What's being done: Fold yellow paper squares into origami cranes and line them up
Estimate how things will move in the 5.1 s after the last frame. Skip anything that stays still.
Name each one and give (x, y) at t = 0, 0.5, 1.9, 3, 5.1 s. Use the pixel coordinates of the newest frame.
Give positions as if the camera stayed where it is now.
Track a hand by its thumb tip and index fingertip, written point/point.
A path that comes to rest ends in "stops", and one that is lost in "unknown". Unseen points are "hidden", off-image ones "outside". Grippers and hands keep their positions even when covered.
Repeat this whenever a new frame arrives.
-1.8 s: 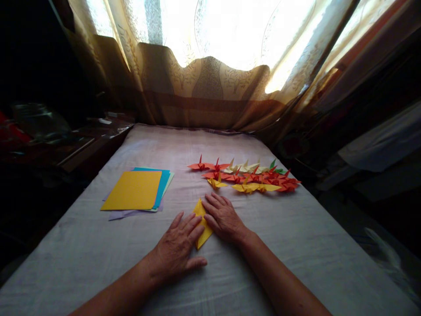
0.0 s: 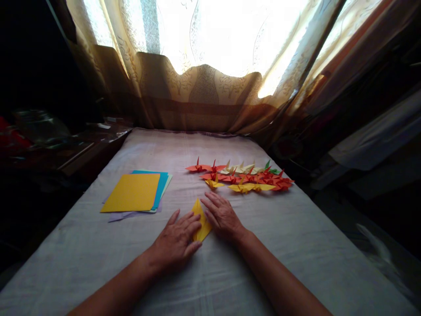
partly folded yellow origami paper: (201, 220) (195, 223) (203, 226) (199, 222) (190, 223)
left hand: (199, 241)/(202, 224) (195, 215)/(198, 214) (200, 217)/(206, 208) (192, 240)/(197, 228) (179, 221)/(182, 213)
right hand: (206, 211)/(200, 201) (199, 250)/(191, 235) (199, 271)/(189, 246) (217, 232)/(211, 227) unknown

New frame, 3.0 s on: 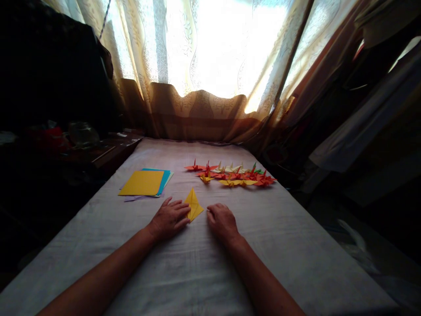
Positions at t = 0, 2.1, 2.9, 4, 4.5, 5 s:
partly folded yellow origami paper: (193, 205) (186, 205) (188, 198) stops
left hand: (187, 218)/(191, 211) (177, 202)/(180, 198) (186, 203)/(184, 206) (178, 199)/(179, 197) (178, 197)/(179, 199) (177, 192)/(181, 195)

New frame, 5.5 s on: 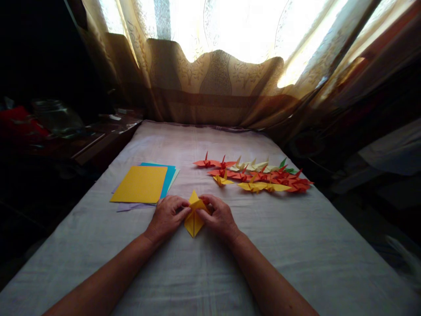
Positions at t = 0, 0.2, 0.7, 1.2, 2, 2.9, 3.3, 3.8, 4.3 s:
right hand: (199, 209)/(198, 202) (196, 207)/(197, 199) (198, 202)/(197, 204) (195, 221)/(202, 194) (215, 203)/(210, 202) (204, 208)/(206, 213) (201, 206)/(202, 205) (198, 199)/(197, 202) (202, 210)/(196, 209)

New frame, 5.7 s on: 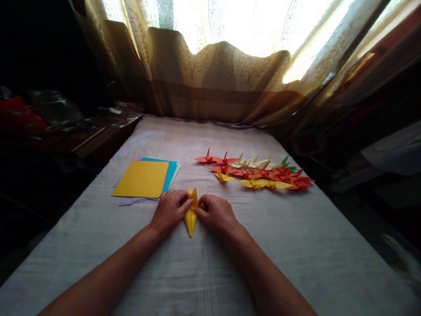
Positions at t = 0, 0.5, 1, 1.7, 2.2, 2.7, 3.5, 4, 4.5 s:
left hand: (190, 201)/(188, 203) (198, 203)/(193, 204) (197, 200)/(193, 205) (189, 231)/(194, 211) (192, 235)/(196, 213) (193, 238)/(197, 218) (189, 245)/(195, 228) (191, 254)/(201, 226) (192, 261)/(200, 229)
right hand: (198, 210)/(199, 209) (197, 210)/(200, 211) (198, 210)/(198, 206) (197, 204)/(200, 206) (194, 194)/(197, 196) (191, 195)/(189, 190) (202, 208)/(195, 200) (198, 221)/(191, 204) (197, 211)/(190, 194)

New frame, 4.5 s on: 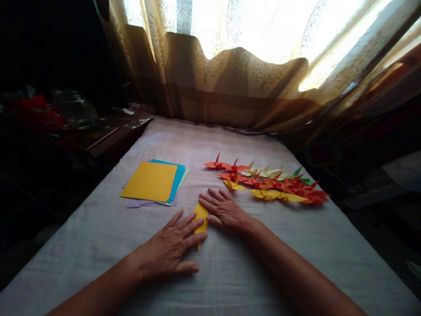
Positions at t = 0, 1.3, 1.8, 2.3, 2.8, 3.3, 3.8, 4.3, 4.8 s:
partly folded yellow origami paper: (201, 222) (204, 207) (210, 216) (213, 221) (212, 221) (217, 220) (214, 222) (212, 221) (211, 225)
left hand: (199, 273)/(208, 238) (214, 230)/(212, 222) (209, 220)/(206, 211) (208, 245)/(212, 223) (193, 249)/(195, 225) (217, 247)/(217, 220) (206, 251)/(208, 224) (198, 253)/(202, 226) (191, 230)/(192, 226)
right hand: (205, 218)/(198, 200) (231, 218)/(223, 205) (229, 225)/(227, 206) (218, 240)/(220, 215) (222, 238)/(224, 215) (221, 238)/(224, 214) (217, 237)/(221, 210) (222, 243)/(223, 217) (231, 238)/(234, 216)

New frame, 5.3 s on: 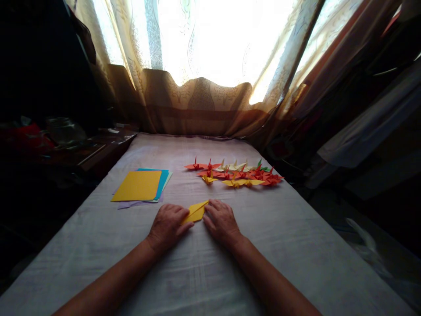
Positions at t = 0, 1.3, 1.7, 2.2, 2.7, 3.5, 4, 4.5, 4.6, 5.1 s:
left hand: (192, 223)/(188, 219) (204, 214)/(198, 214) (192, 213)/(195, 211) (196, 217)/(196, 218) (200, 217)/(195, 222) (199, 214)/(194, 219) (199, 215)/(194, 219) (200, 215)/(194, 218) (198, 216)/(194, 218) (193, 216)/(194, 218)
right hand: (206, 217)/(203, 209) (208, 218)/(205, 214) (215, 213)/(211, 209) (207, 217)/(204, 217) (205, 218)/(204, 220) (208, 213)/(208, 217) (208, 213)/(208, 215) (207, 213)/(208, 214) (209, 213)/(209, 215) (212, 212)/(210, 214)

